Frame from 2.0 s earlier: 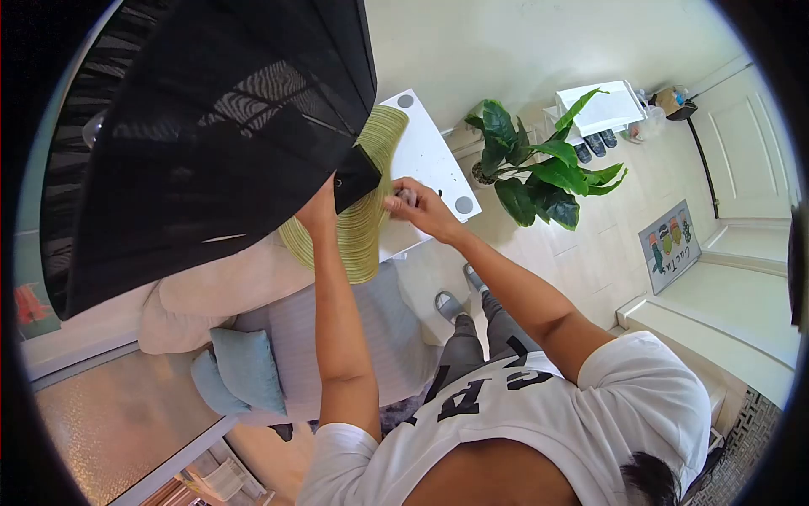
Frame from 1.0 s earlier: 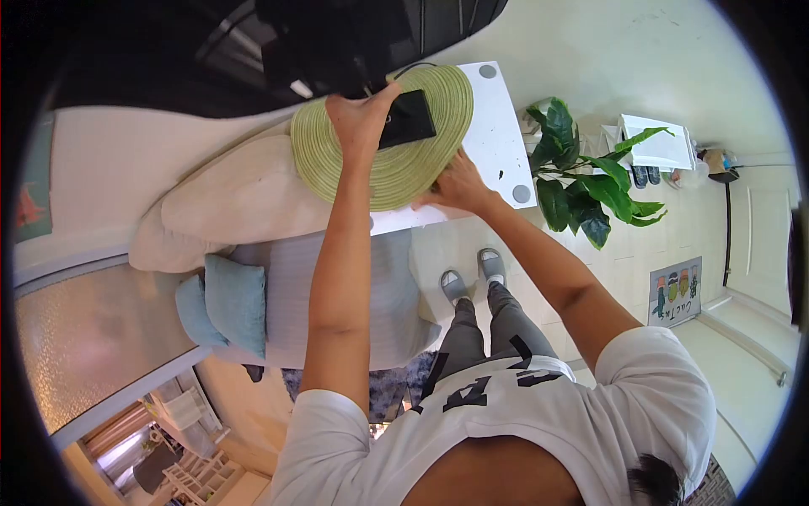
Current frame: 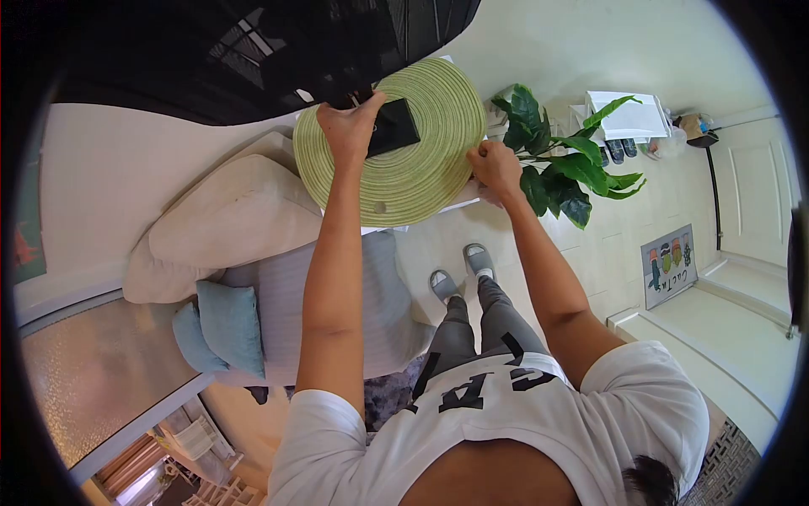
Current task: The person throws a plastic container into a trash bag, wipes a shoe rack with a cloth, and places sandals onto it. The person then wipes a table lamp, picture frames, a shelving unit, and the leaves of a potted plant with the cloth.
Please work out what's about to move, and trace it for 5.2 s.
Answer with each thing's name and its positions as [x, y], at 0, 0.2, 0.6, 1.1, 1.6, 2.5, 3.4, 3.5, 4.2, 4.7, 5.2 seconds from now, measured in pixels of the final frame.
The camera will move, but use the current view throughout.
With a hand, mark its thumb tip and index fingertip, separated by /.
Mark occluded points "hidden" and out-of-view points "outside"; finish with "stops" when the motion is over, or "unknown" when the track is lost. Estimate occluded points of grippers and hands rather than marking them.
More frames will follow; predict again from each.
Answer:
black table lamp: [297, 57] [303, 54] [299, 29] [379, 109] stops
small grey-pink cloth: [488, 192] [494, 191] [512, 177] [438, 140] [388, 269] [440, 195] [438, 253] [446, 231] [434, 210] [366, 166] [449, 206]
black-framed typewriter picture: hidden hidden hidden hidden [375, 239] [414, 198] [451, 251] [451, 258] [412, 298] [395, 308] [410, 298]
left hand: [378, 87]/[369, 93] [392, 90]/[380, 85] [382, 86]/[368, 86] [341, 170]/[310, 161] [351, 257]/[344, 253] [387, 189]/[374, 183] [428, 246]/[409, 254] [431, 255]/[412, 262] [414, 321]/[405, 326] [404, 332]/[398, 331] [410, 320]/[400, 325]
right hand: [471, 148]/[480, 154] [484, 151]/[493, 157] [507, 152]/[518, 146] [443, 127]/[439, 111] [409, 266]/[390, 266] [442, 202]/[437, 194] [433, 245]/[424, 244] [438, 230]/[430, 226] [428, 204]/[423, 193] [372, 182]/[364, 177] [455, 221]/[453, 213]

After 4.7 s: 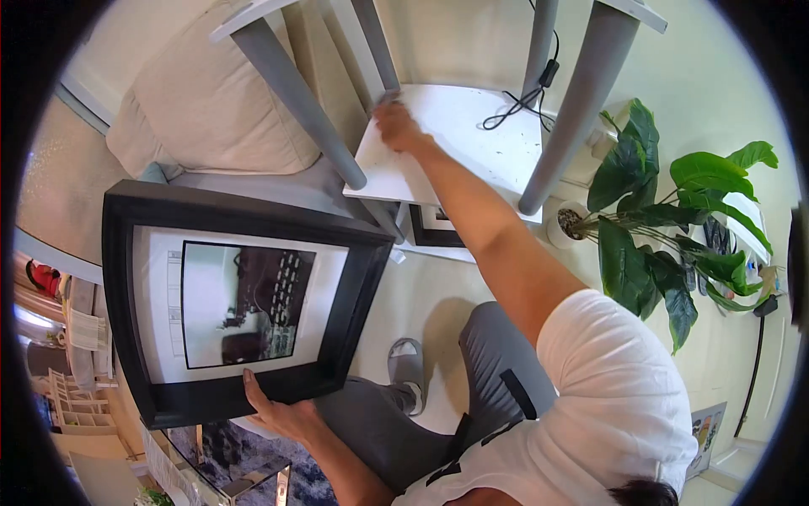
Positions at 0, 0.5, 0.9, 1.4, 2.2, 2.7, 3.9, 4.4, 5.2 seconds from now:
small grey-pink cloth: [387, 101] [484, 185] [510, 166] [538, 146] [533, 228] [533, 243] [521, 161] [521, 156] [515, 155]
black-framed typewriter picture: [245, 305] [271, 290] [284, 281] [345, 224] [448, 98] [433, 73] [440, 84] [447, 80] [437, 76]
left hand: [249, 374]/[247, 367] [264, 357]/[251, 355] [270, 357]/[253, 349] [309, 320]/[260, 312] [388, 120]/[342, 104] [380, 81]/[359, 71] [329, 88]/[361, 86] [329, 83]/[377, 79] [384, 114]/[365, 105]
right hand: [381, 128]/[376, 119] [481, 224]/[485, 205] [530, 162]/[519, 137] [522, 167]/[517, 141] [541, 210]/[530, 179] [542, 212]/[533, 181] [511, 117]/[521, 124] [508, 112]/[517, 110] [505, 105]/[513, 102]

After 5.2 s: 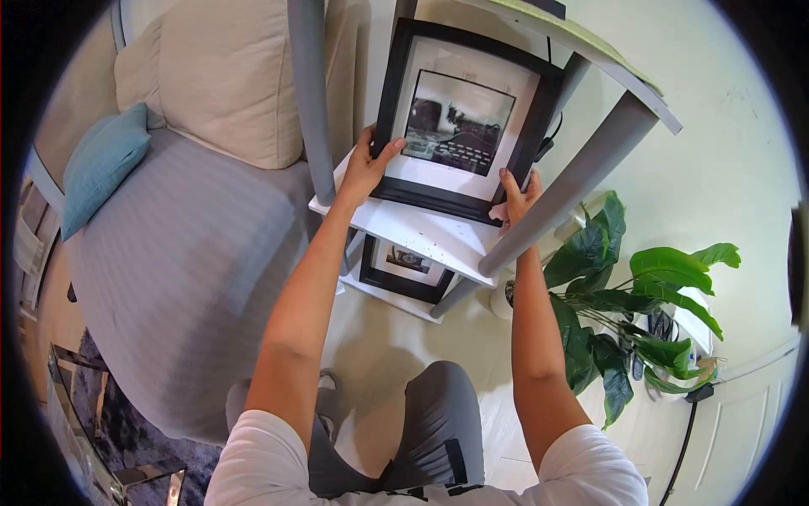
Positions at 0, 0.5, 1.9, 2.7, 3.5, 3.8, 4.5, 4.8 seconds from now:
small grey-pink cloth: [499, 213] [503, 226] [343, 283] [388, 252] [382, 263] [403, 237] [447, 266] [380, 258]
black-framed typewriter picture: [458, 123] [458, 122] [454, 146] stops
black-framed camera picture: [407, 262] [407, 262] [363, 315] [314, 320] [317, 343] [317, 345] [313, 352] [311, 355]
left hand: [403, 137]/[385, 124] [406, 150]/[371, 125] [329, 325]/[321, 302] [274, 349]/[267, 336] [263, 358]/[256, 348] [264, 350]/[255, 339] [259, 363]/[251, 353] [257, 369]/[250, 359]
right hand: [506, 166]/[512, 167] [520, 178]/[525, 180] [354, 302]/[346, 276] [385, 256]/[397, 243] [387, 267]/[380, 258] [398, 250]/[400, 240] [437, 269]/[453, 263] [373, 269]/[365, 257]

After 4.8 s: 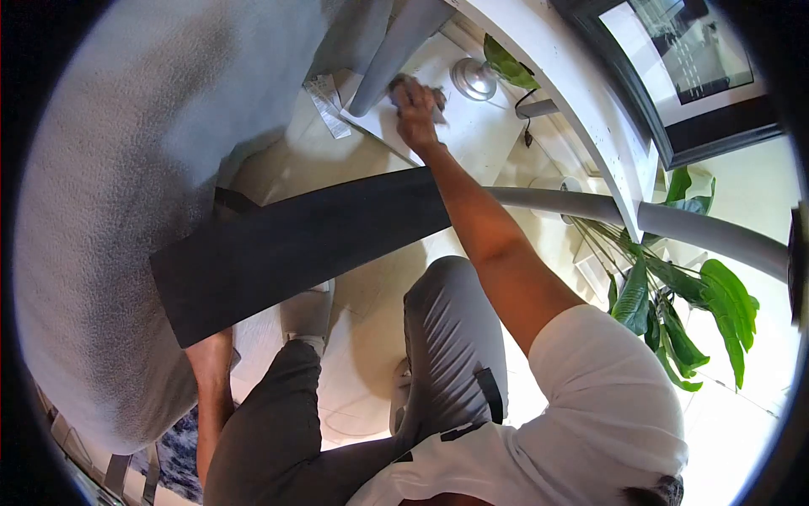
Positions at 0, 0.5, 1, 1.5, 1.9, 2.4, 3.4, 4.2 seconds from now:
small grey-pink cloth: [420, 96] [330, 117] [454, 180] [493, 178] [518, 129] [515, 138] [496, 212] [373, 204]
black-framed camera picture: [301, 253] [304, 250] [329, 228] [398, 222] [414, 218] [431, 223] [463, 197] [422, 171]
left hand: [216, 299]/[201, 280] [231, 303]/[213, 279] [256, 286]/[239, 260] [332, 263]/[322, 219] [365, 261]/[368, 218] [391, 265]/[396, 233] [421, 207]/[414, 160] [370, 185]/[354, 144]
right hand: [404, 110]/[397, 90] [337, 139]/[326, 121] [458, 196]/[455, 176] [507, 173]/[507, 161] [504, 130]/[526, 121] [512, 142]/[513, 136] [499, 219]/[497, 208] [356, 220]/[356, 210]

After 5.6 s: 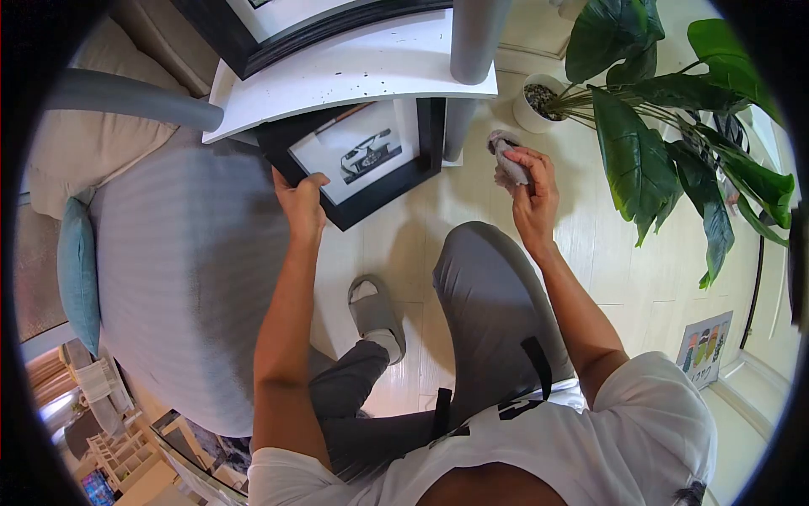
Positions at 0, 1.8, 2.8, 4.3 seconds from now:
small grey-pink cloth: [507, 158] [540, 128] [440, 106] [549, 197]
black-framed camera picture: [362, 154] [384, 119] [370, 116] [429, 102]
leafy plant in white pot: [645, 120] [647, 118] [632, 106] [653, 145]
left hand: [323, 175]/[300, 151] [310, 114]/[306, 90] [317, 86]/[305, 79] [542, 168]/[520, 134]
right hand: [522, 179]/[511, 152] [551, 111]/[547, 118] [436, 102]/[426, 85] [565, 174]/[564, 173]

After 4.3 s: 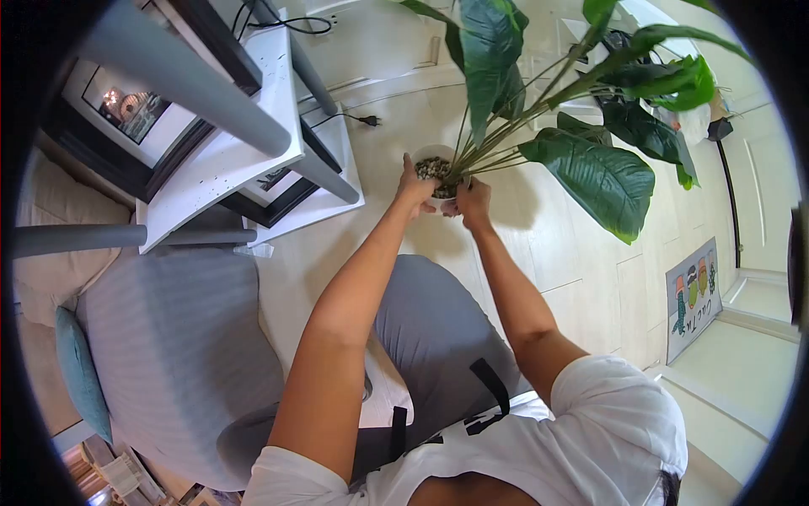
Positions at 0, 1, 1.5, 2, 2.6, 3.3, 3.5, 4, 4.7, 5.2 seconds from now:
small grey-pink cloth: [453, 206] hidden hidden [479, 154] [496, 180] [478, 74] [478, 95] [449, 23] outside [453, 34]
leafy plant in white pot: [531, 114] [510, 121] [514, 54] [503, 34] [518, 52] stops
left hand: [432, 183]/[406, 157] [446, 182]/[441, 151] [462, 141]/[453, 123] [445, 79]/[418, 65] [453, 48]/[440, 33] [398, 39]/[425, 42] [401, 42]/[427, 48] outside [427, 15]/[424, 4] [389, 17]/[375, 1]
right hand: [462, 178]/[462, 177] [532, 173]/[518, 170] [510, 136]/[506, 135] [478, 123]/[476, 117] [493, 160]/[495, 151] [478, 96]/[480, 71] [479, 99]/[477, 79] [464, 24]/[456, 9] [343, 3]/outside [474, 40]/[474, 26]

